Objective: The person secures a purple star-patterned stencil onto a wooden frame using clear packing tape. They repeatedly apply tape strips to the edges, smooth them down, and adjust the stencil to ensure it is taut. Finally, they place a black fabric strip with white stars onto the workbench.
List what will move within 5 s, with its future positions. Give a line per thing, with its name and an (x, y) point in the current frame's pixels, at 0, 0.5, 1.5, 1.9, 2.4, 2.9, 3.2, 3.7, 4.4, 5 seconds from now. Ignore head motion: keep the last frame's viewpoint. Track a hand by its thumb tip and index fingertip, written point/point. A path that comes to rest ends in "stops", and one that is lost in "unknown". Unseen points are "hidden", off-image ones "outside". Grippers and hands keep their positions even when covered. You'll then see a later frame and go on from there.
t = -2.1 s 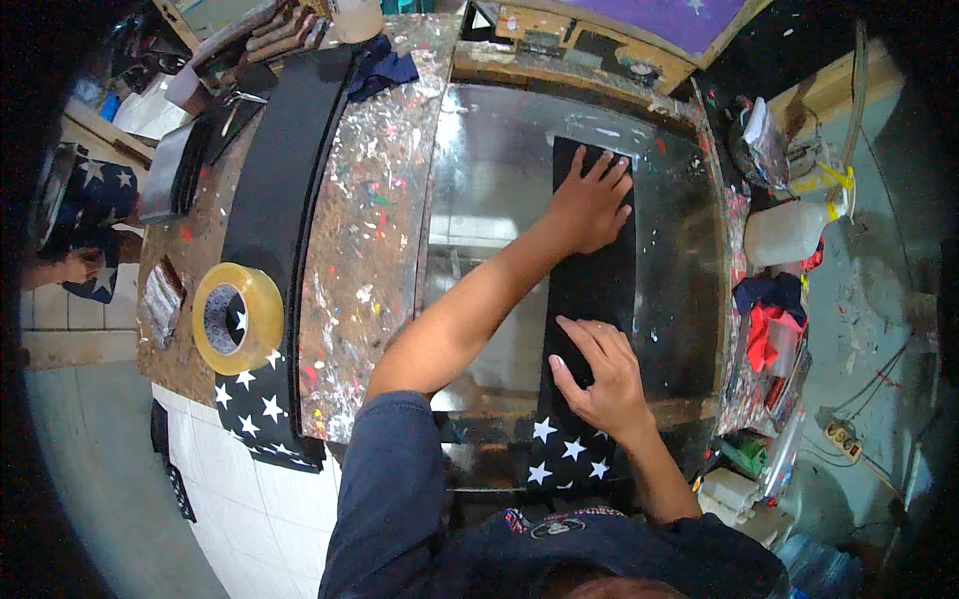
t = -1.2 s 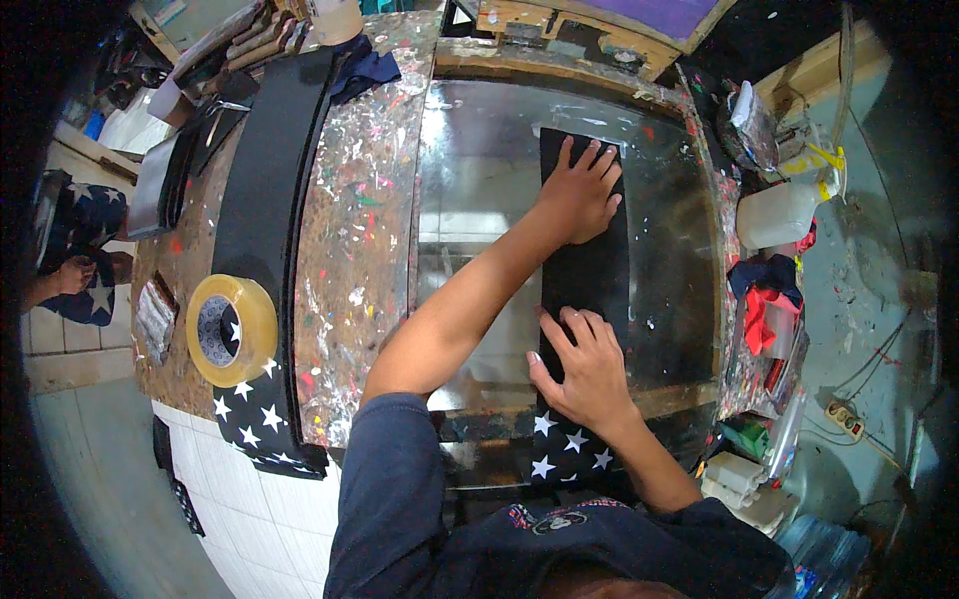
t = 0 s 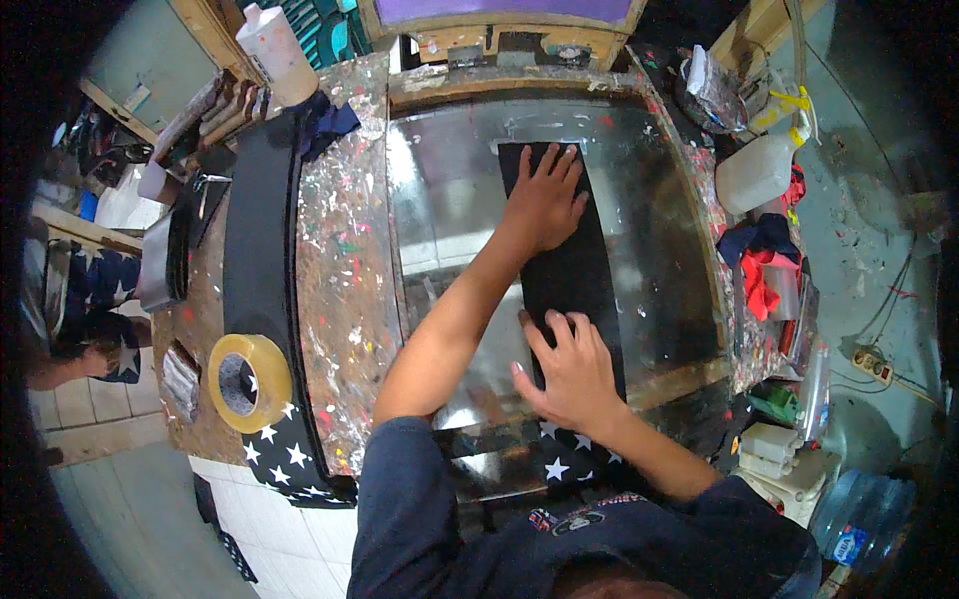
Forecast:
left hand: (584, 197)/(574, 159) (579, 196)/(570, 159) (569, 144)/(566, 119) (485, 366)/(462, 326) (480, 438)/(450, 403) (515, 444)/(497, 408) unknown
right hand: (523, 371)/(529, 322) (532, 384)/(538, 330) (544, 397)/(565, 331) (551, 372)/(570, 311) (676, 391)/(682, 365) (630, 457)/(631, 445) (625, 457)/(626, 446) (634, 462)/(635, 450) (574, 490)/(573, 481) (744, 371)/(751, 358)

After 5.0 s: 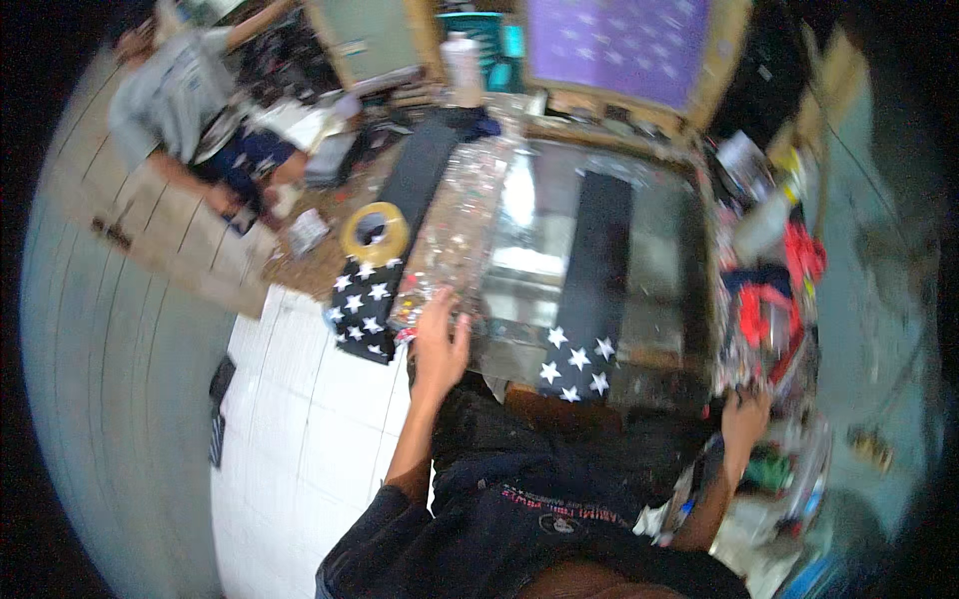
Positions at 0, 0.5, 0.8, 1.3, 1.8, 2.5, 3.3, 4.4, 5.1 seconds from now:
left hand: (465, 320)/(455, 301) (492, 326)/(512, 300) (315, 265)/(337, 254) (188, 232)/(207, 217) (162, 143)/(178, 124) (210, 65)/(230, 53) (253, 36)/(271, 28) (216, 53)/(217, 49) (243, 62)/(246, 61)
right hand: (733, 392)/(742, 385) (453, 354)/(463, 333) (272, 246)/(299, 244) (141, 269)/(156, 242) (163, 172)/(174, 177) (224, 66)/(228, 69) (274, 19)/(274, 24) (241, 30)/(238, 30) (255, 28)/(258, 31)

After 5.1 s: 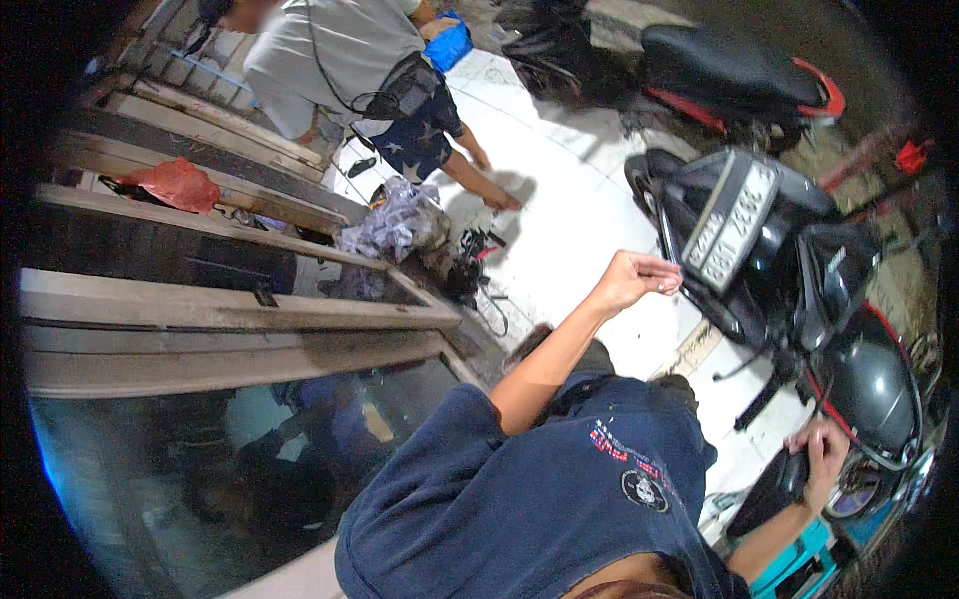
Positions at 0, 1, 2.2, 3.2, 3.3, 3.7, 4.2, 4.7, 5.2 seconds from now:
left hand: (670, 284)/(674, 270) (452, 228)/(447, 235) (417, 130)/(428, 134) (253, 242)/(249, 250) (237, 257)/(232, 266) (205, 317)/(204, 326) (194, 365)/(198, 374) (191, 408)/(195, 405) (232, 388)/(233, 383)
right hand: (815, 432)/(805, 443) (439, 51)/(443, 50) (287, 107)/(291, 108) (229, 243)/(230, 251) (225, 262)/(227, 270) (195, 314)/(204, 323) (189, 368)/(198, 374) (211, 390)/(214, 391) (213, 403)/(215, 399)

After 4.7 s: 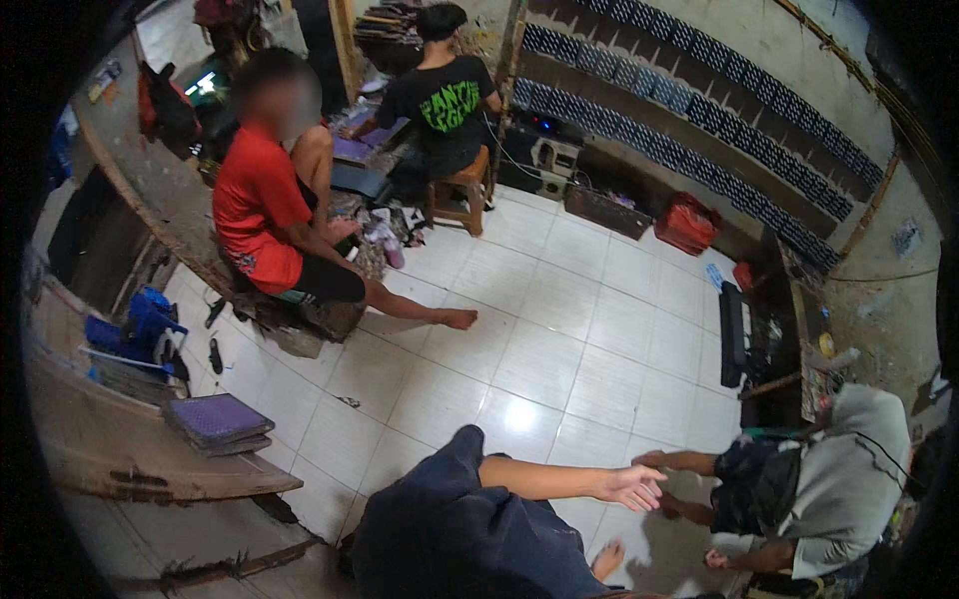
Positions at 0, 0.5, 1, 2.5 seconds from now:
left hand: (661, 473)/(656, 493) (570, 491)/(561, 497) (655, 480)/(652, 485) (804, 488)/(790, 488)
right hand: (614, 533)/(617, 533) (674, 559)/(663, 562) (744, 542)/(735, 545) (818, 542)/(816, 541)

